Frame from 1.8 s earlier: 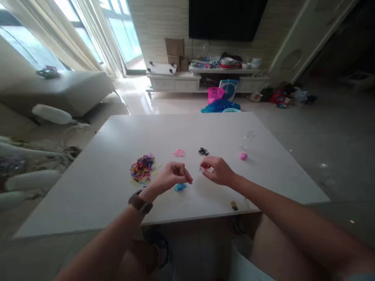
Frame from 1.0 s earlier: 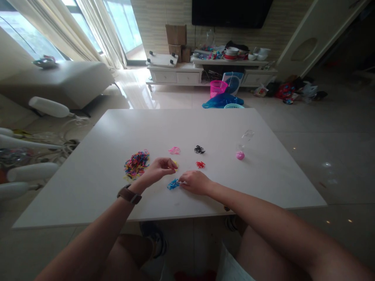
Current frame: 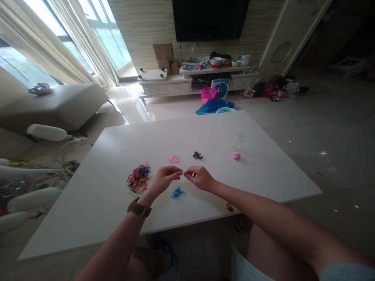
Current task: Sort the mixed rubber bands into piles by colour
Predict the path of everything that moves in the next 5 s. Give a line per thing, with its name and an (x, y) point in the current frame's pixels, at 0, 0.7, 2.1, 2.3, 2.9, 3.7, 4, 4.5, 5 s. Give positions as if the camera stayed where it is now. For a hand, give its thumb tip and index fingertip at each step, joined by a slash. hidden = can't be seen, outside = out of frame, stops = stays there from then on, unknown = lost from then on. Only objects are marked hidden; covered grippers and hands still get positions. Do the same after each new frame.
black rubber band: (183, 173) (199, 157) hidden hidden hidden hidden hidden hidden hidden
red rubber band: hidden (181, 171) (189, 175) (201, 170) hidden hidden hidden hidden hidden
yellow rubber band: hidden hidden hidden hidden hidden hidden (155, 175) (155, 175) (172, 171)
left hand: (183, 173)/(183, 174) (182, 171)/(182, 171) (184, 177)/(183, 172) (164, 170)/(163, 167) (148, 181)/(149, 180) (150, 183)/(152, 183) (152, 180)/(153, 180) (152, 180)/(154, 181) (170, 173)/(172, 173)
right hand: (185, 175)/(183, 177) (200, 158)/(200, 160) (195, 183)/(189, 179) (204, 175)/(202, 175) (209, 173)/(205, 170) (208, 177)/(205, 175) (208, 178)/(203, 176) (205, 180)/(202, 178) (206, 181)/(202, 181)

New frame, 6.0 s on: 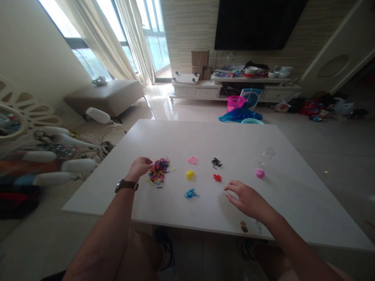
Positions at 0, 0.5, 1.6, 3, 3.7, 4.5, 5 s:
pink rubber band: hidden hidden hidden (167, 161) (159, 162) (170, 163) (189, 171)
left hand: (153, 166)/(153, 166) (155, 168)/(156, 167) (157, 165)/(157, 165) (166, 162)/(166, 163) (159, 164)/(159, 166) (169, 164)/(169, 166) (188, 173)/(189, 177)
right hand: (228, 194)/(224, 192) (228, 196)/(224, 194) (222, 196)/(219, 195) (222, 198)/(219, 197) (224, 199)/(220, 199) (221, 195)/(219, 196) (218, 188)/(214, 185)

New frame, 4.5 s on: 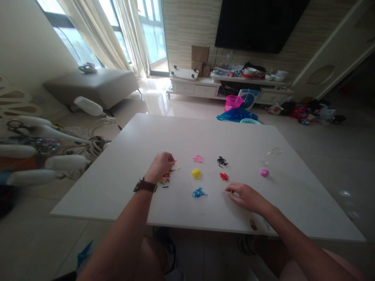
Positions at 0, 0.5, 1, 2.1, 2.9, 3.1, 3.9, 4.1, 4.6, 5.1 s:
pink rubber band: (175, 161) (196, 170) (207, 176) (219, 177) (196, 158) (198, 160) hidden hidden hidden hidden
yellow rubber band: hidden hidden hidden hidden hidden hidden (220, 178) (218, 177) (197, 172) hidden
left hand: (174, 163)/(174, 165) (195, 172)/(196, 175) (204, 177)/(207, 179) (214, 182)/(219, 180) (196, 160)/(196, 159) (198, 162)/(198, 159) (222, 176)/(219, 177) (221, 174)/(218, 175) (199, 171)/(197, 172) (214, 180)/(213, 182)
right hand: (229, 193)/(226, 195) (226, 187)/(221, 184) (218, 192)/(208, 181) (223, 189)/(218, 189) (223, 186)/(223, 190) (223, 187)/(224, 191) (223, 185)/(221, 188) (223, 185)/(222, 188) (221, 186)/(221, 190) (219, 187)/(218, 189)

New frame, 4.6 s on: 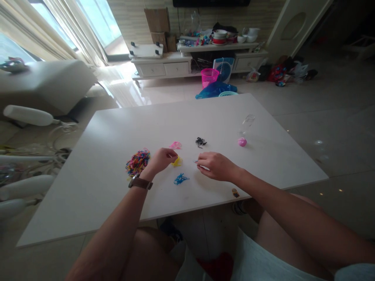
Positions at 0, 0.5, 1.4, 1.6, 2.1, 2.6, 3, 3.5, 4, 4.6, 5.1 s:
blue rubber band: (195, 162) (193, 162) (177, 176) (178, 176) hidden hidden hidden hidden hidden hidden hidden
left hand: (178, 158)/(177, 159) (191, 163)/(192, 165) (175, 177)/(176, 179) (174, 178)/(178, 178) (175, 171)/(178, 171) (142, 161)/(143, 161) (132, 169)/(135, 165) (138, 173)/(142, 171) (139, 175)/(142, 171) (135, 167)/(136, 167) (136, 170)/(141, 167)
right hand: (199, 167)/(201, 170) (198, 168)/(197, 170) (210, 165)/(208, 165) (211, 166)/(207, 162) (209, 166)/(203, 159) (202, 168)/(199, 165) (204, 170)/(199, 170) (201, 176)/(198, 175) stops

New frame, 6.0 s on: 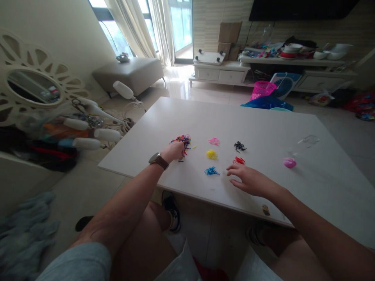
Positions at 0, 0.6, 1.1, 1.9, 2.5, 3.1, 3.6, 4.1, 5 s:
red rubber band: hidden (184, 151) (182, 147) (212, 163) (215, 166) (239, 161) hidden hidden hidden
yellow rubber band: hidden hidden hidden hidden hidden hidden hidden (215, 166) (214, 156)
left hand: (179, 158)/(182, 158) (181, 154)/(181, 155) (182, 149)/(180, 151) (210, 166)/(211, 169) (212, 170)/(213, 172) (209, 168)/(210, 171) (211, 167)/(211, 170) (213, 167)/(214, 169) (209, 152)/(211, 147)
right hand: (231, 180)/(227, 179) (231, 180)/(226, 179) (230, 179)/(227, 180) (227, 181)/(217, 169) (226, 182)/(214, 169) (241, 169)/(239, 166) (233, 171)/(227, 166) (225, 181)/(215, 170) (220, 170)/(213, 159)

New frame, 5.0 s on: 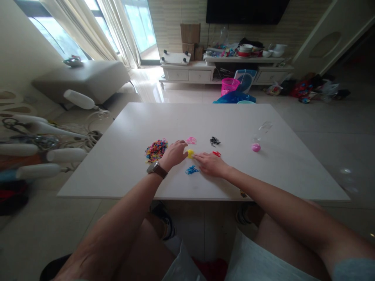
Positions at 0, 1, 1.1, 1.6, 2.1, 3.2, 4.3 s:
left hand: (188, 152)/(189, 147) (187, 145)/(191, 141) (188, 146)/(192, 141) (178, 141)/(182, 137) (164, 156)/(166, 154) (168, 151)/(170, 150) (171, 151)/(174, 151)
right hand: (201, 167)/(192, 158) (204, 170)/(199, 166) (204, 170)/(200, 167) (205, 170)/(202, 168) (205, 171)/(204, 172) (208, 171)/(206, 171) (215, 172)/(212, 173)

